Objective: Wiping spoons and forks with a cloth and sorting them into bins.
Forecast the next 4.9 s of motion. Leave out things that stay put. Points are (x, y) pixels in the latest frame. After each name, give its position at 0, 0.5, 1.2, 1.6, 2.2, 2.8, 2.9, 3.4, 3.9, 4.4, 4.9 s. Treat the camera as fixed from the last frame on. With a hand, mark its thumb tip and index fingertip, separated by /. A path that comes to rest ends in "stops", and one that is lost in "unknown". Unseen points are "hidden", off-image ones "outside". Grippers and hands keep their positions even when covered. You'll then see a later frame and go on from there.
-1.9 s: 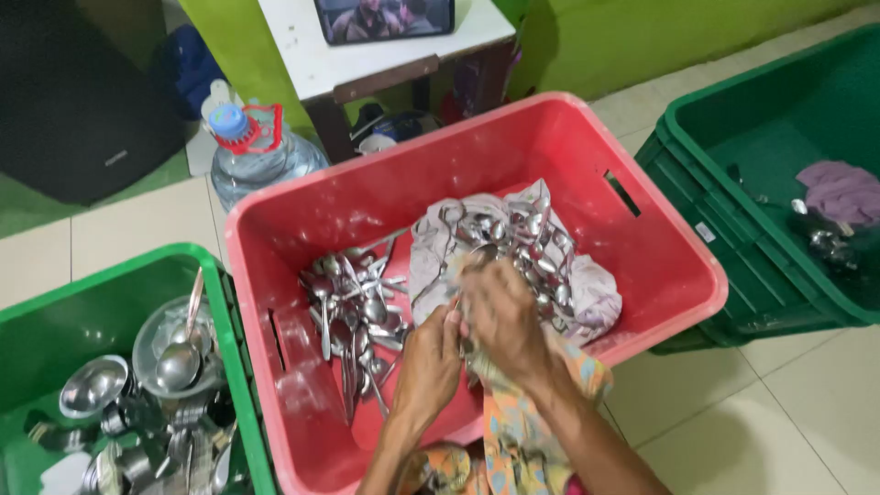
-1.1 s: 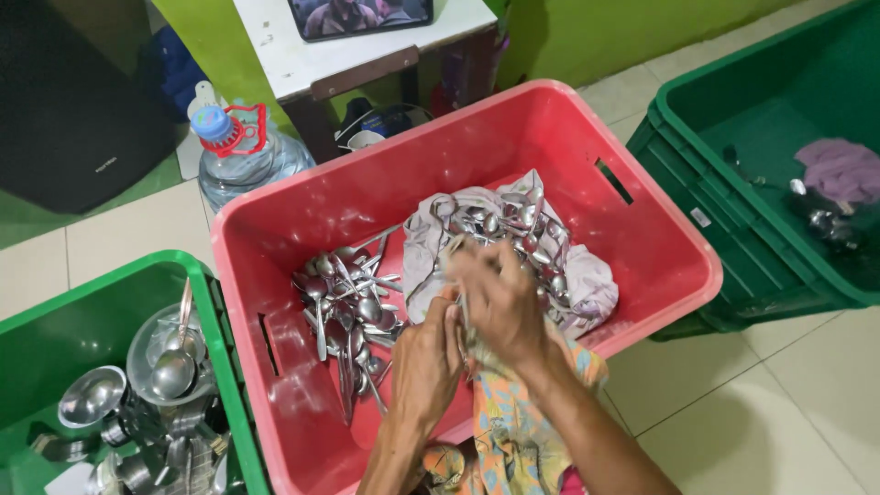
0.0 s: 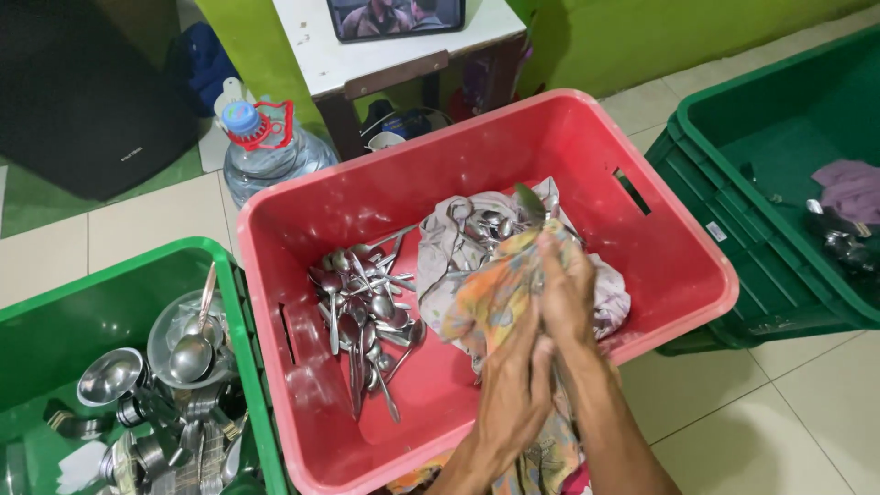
orange floral cloth: (506, 316) (491, 381) (531, 401) (534, 396) (521, 381) (533, 388) (532, 387) (541, 384) (527, 345) stops
steel spoon: (533, 220) (438, 272) (367, 278) (436, 314) hidden hidden hidden hidden hidden hidden hidden
left hand: (543, 350)/(537, 297) (445, 271)/(454, 262) (353, 250)/(369, 253) (427, 285)/(446, 321) (349, 283)/(313, 259) (433, 332)/(440, 329) (436, 324)/(440, 327) (459, 302)/(471, 322) (519, 218)/(519, 201) (514, 199)/(514, 192) (449, 232)/(455, 235)
right hand: (547, 241)/(533, 248) (472, 288)/(445, 289) (448, 332)/(462, 339) (456, 288)/(448, 278) (523, 265)/(515, 255) (456, 303)/(456, 293) (461, 300)/(457, 294) (501, 304)/(496, 288) (502, 318)/(484, 310) unknown

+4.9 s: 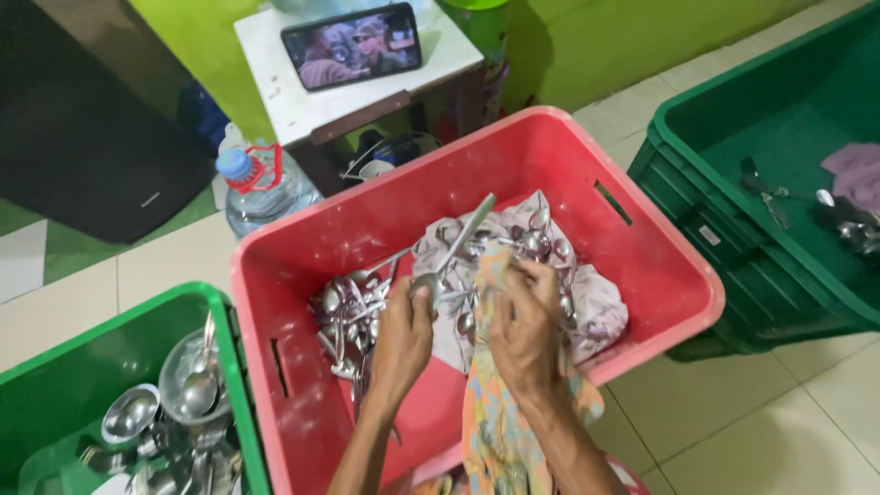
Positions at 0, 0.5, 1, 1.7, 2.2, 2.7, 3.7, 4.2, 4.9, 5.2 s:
orange floral cloth: (509, 399) (497, 445) (486, 443) (493, 443) (492, 458) (484, 431) (489, 473) (491, 476) (489, 462) (487, 459)
steel spoon: (454, 252) (435, 349) (441, 333) (434, 336) (432, 345) (407, 301) (410, 334) (433, 326) (434, 350) (409, 328)
left hand: (423, 288)/(431, 289) (421, 364)/(431, 365) (419, 363)/(430, 352) (428, 358)/(434, 360) (429, 372)/(438, 375) (406, 357)/(419, 341) (416, 344)/(428, 353) (416, 362)/(438, 371) (420, 367)/(439, 381) (402, 360)/(416, 351)
right hand: (493, 296)/(491, 278) (468, 326)/(452, 308) (464, 335)/(451, 318) (486, 328)/(483, 311) (458, 350)/(441, 328) (465, 328)/(458, 314) (427, 377)/(429, 376) (444, 358)/(432, 351) (456, 318)/(447, 316) (455, 328)/(450, 320)

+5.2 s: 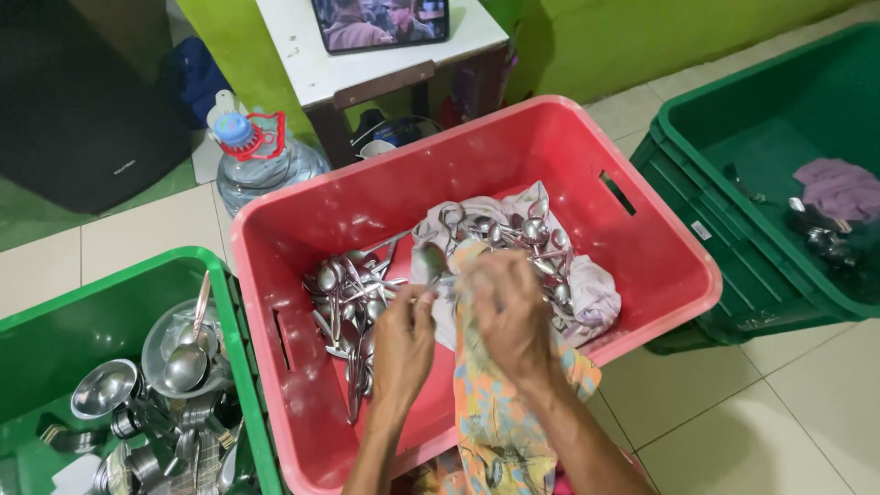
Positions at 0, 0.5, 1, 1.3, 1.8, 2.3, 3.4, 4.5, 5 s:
orange floral cloth: (502, 399) (501, 401) (509, 405) (508, 409) (500, 411) (492, 416) (499, 421) (526, 389) (528, 386)
steel spoon: (429, 272) (460, 284) (467, 267) (470, 258) (449, 304) (356, 302) hidden hidden hidden
left hand: (422, 302)/(434, 296) (443, 316)/(456, 326) (442, 310)/(443, 273) (475, 322)/(468, 268) (435, 289)/(429, 290) (325, 266)/(366, 269) (327, 248)/(349, 272) (457, 319)/(449, 318) (469, 288)/(464, 285)
right hand: (476, 275)/(471, 267) (495, 263)/(487, 244) (456, 292)/(455, 275) (471, 279)/(462, 277) (452, 303)/(445, 308) (439, 345)/(440, 352) (435, 354)/(427, 352) (424, 406)/(428, 404) (434, 398)/(438, 391)

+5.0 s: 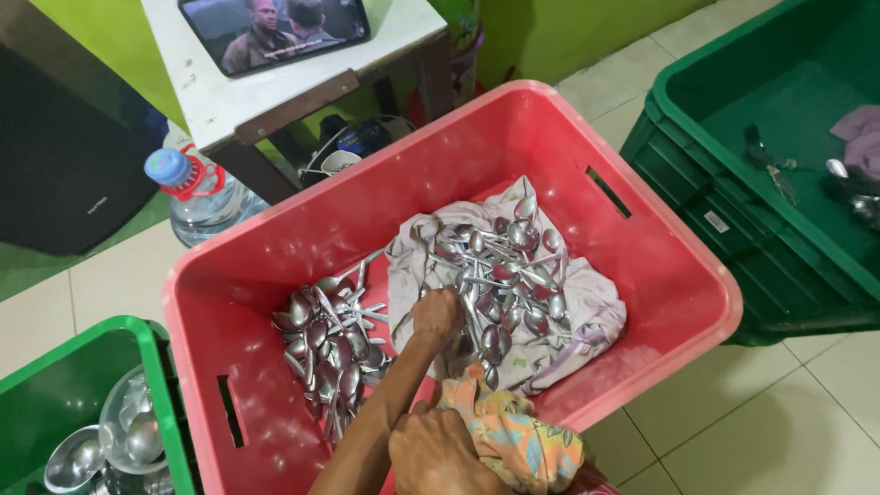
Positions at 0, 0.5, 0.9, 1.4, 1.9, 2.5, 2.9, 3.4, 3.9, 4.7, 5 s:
orange floral cloth: (516, 433) (516, 439) (522, 442) (492, 472) (487, 473) (489, 439) (488, 465) (490, 475) (480, 448) (495, 406) (480, 488)
steel spoon: hidden hidden (454, 322) (397, 287) (420, 361) (384, 322) (409, 347) (422, 331) (446, 327) (523, 275) (410, 356)
left hand: (454, 310)/(448, 307) (448, 312)/(440, 309) (449, 255)/(431, 230) (390, 281)/(409, 279) (420, 364)/(437, 357) (394, 360)/(416, 348) (417, 364)/(422, 350) (419, 364)/(434, 358) (439, 376)/(452, 387) (500, 435)/(470, 449) (377, 361)/(411, 394)
right hand: (408, 460)/(415, 448) (413, 449)/(420, 442) (406, 455)/(415, 448) (472, 355)/(466, 356) (439, 339)/(432, 338) (486, 294)/(484, 287) (449, 331)/(443, 329) (435, 333)/(428, 323) (461, 326)/(452, 299) (509, 286)/(512, 295) (402, 363)/(384, 361)

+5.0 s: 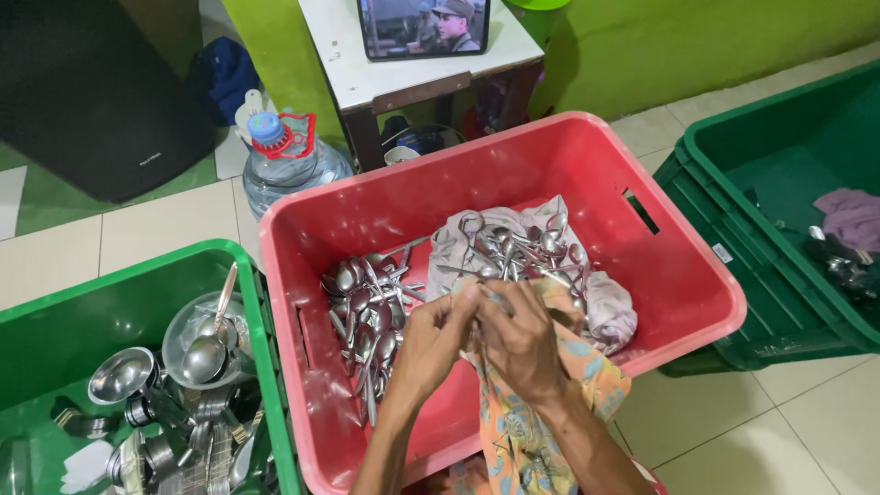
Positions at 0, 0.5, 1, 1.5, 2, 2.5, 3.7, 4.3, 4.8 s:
steel spoon: (488, 296) (481, 264) (527, 282) (496, 269) (509, 286) hidden (502, 288) (499, 270) (448, 315)
left hand: (464, 292)/(480, 330) (452, 305)/(465, 330) (502, 329)/(499, 351) (481, 309)/(491, 328) (485, 318)/(494, 342) (486, 315)/(496, 320) (494, 317)/(490, 321) (492, 304)/(493, 310) (423, 278)/(445, 281)
right hand: (480, 301)/(467, 295) (530, 276)/(525, 263) (541, 270)/(535, 259) (504, 293)/(497, 280) (540, 262)/(543, 254) (495, 280)/(490, 264) (513, 278)/(520, 262) (491, 287)/(486, 296) (460, 316)/(465, 326)

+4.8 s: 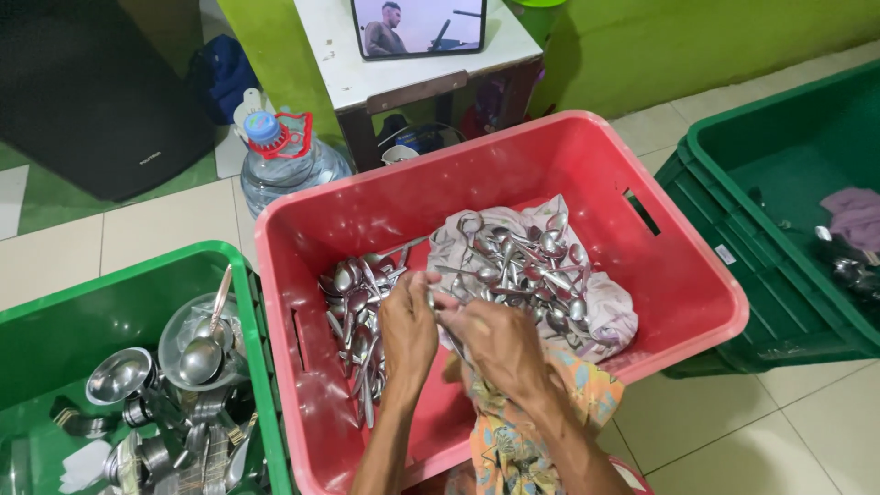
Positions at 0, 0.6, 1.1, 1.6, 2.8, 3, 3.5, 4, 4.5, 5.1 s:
orange floral cloth: (529, 419) (535, 413) (535, 417) (541, 405) (544, 410) (525, 387) (533, 404) (525, 400) (521, 382) (527, 401)
steel spoon: hidden hidden hidden hidden (496, 243) (487, 243) (494, 264) (486, 266) (479, 267) hidden
left hand: (417, 279)/(441, 282) (424, 290)/(449, 278) (354, 274)/(354, 269) (443, 287)/(447, 278) (483, 256)/(482, 264) (465, 268)/(474, 282) (471, 300)/(480, 312) (468, 300)/(478, 316) (451, 289)/(482, 310) (477, 299)/(487, 309)
right hand: (456, 317)/(460, 327) (446, 326)/(435, 311) (449, 411)/(456, 413) (439, 417)/(450, 419) (469, 346)/(472, 350) (535, 277)/(528, 261) (499, 275)/(496, 257) (499, 267)/(495, 248) (536, 254)/(536, 242) (497, 262)/(491, 239)

